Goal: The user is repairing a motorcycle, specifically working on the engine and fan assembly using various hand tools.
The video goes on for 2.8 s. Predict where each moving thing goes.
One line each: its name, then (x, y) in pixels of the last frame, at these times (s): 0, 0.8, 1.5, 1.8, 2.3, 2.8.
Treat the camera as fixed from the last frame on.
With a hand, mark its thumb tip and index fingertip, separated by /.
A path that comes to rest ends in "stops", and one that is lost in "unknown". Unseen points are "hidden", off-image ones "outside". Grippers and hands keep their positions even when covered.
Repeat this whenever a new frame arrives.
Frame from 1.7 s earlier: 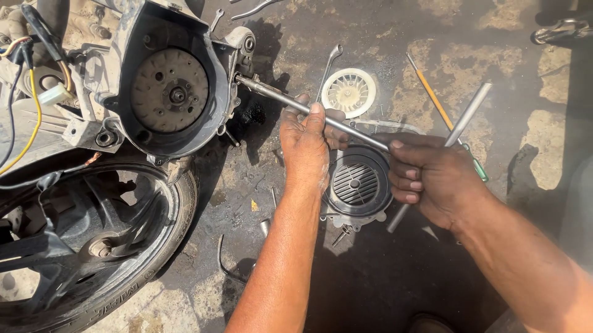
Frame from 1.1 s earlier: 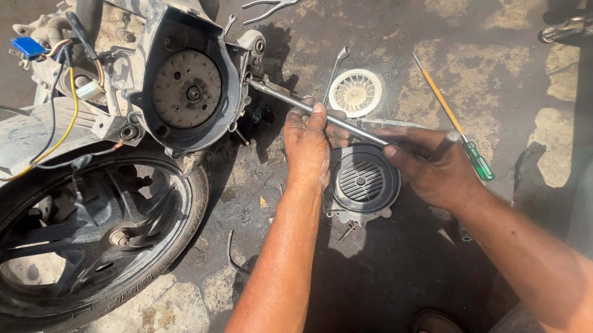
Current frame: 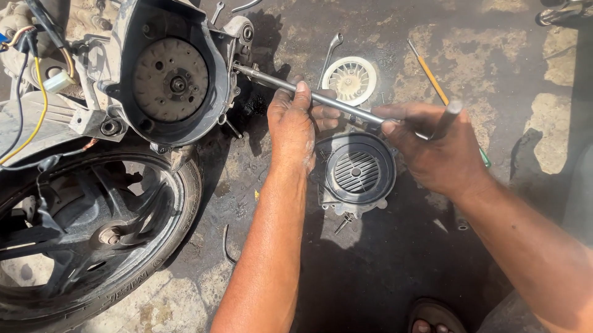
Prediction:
steel T-handle socket wrench: (345, 108) (341, 112) (345, 115) (343, 125) (345, 129) (336, 155)
left hand: (301, 85)/(304, 79) (312, 92)/(312, 85) (308, 91)/(312, 87) (308, 97)/(295, 109) (177, 38)/(152, 10) (180, 41)/(163, 22)
right hand: (389, 126)/(382, 116) (407, 145)/(435, 73) (396, 126)/(459, 65) (394, 148)/(374, 143) (402, 156)/(384, 151) (400, 199)/(390, 166)

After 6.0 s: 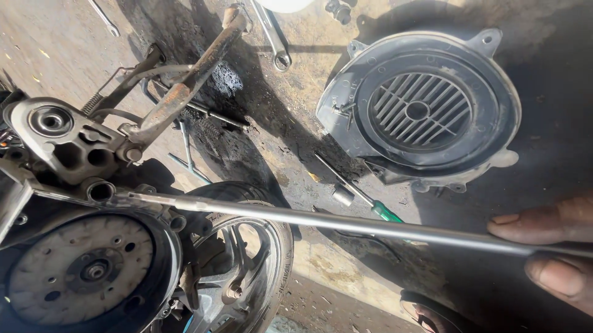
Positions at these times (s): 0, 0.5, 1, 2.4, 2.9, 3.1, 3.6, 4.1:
steel T-handle socket wrench: hidden hidden (337, 184) (386, 160) (387, 177) (374, 179) (351, 230) (352, 202)

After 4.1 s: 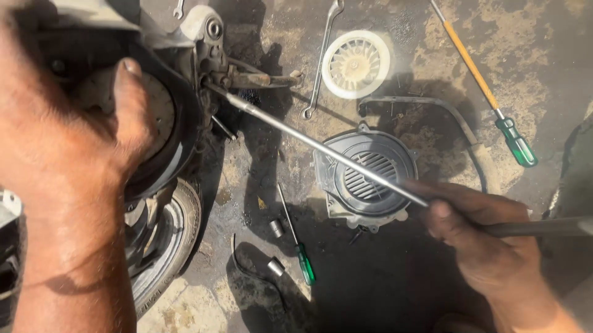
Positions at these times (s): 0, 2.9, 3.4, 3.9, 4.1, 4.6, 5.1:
steel T-handle socket wrench: (352, 165) hidden (303, 268) stops
right hand: (434, 215)/(418, 191) (289, 190)/(281, 183) unknown

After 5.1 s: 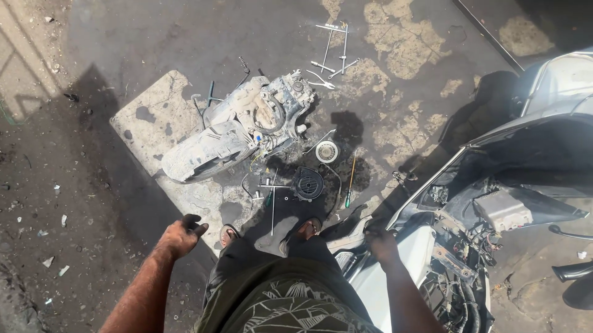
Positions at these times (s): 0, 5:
right hand: (366, 233)/(366, 229) outside

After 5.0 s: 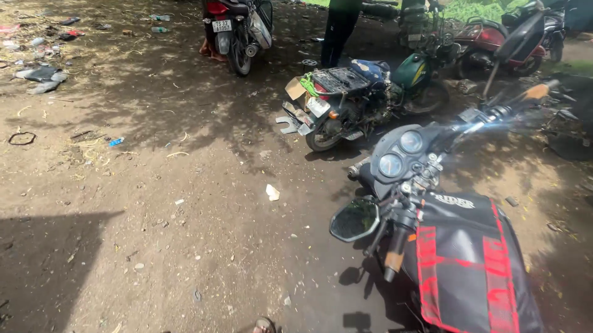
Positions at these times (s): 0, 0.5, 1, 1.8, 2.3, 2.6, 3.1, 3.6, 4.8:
long flat rusty metal bar tool: hidden hidden hidden (360, 112) (360, 112) (360, 112) (360, 112) (360, 112) (347, 84)

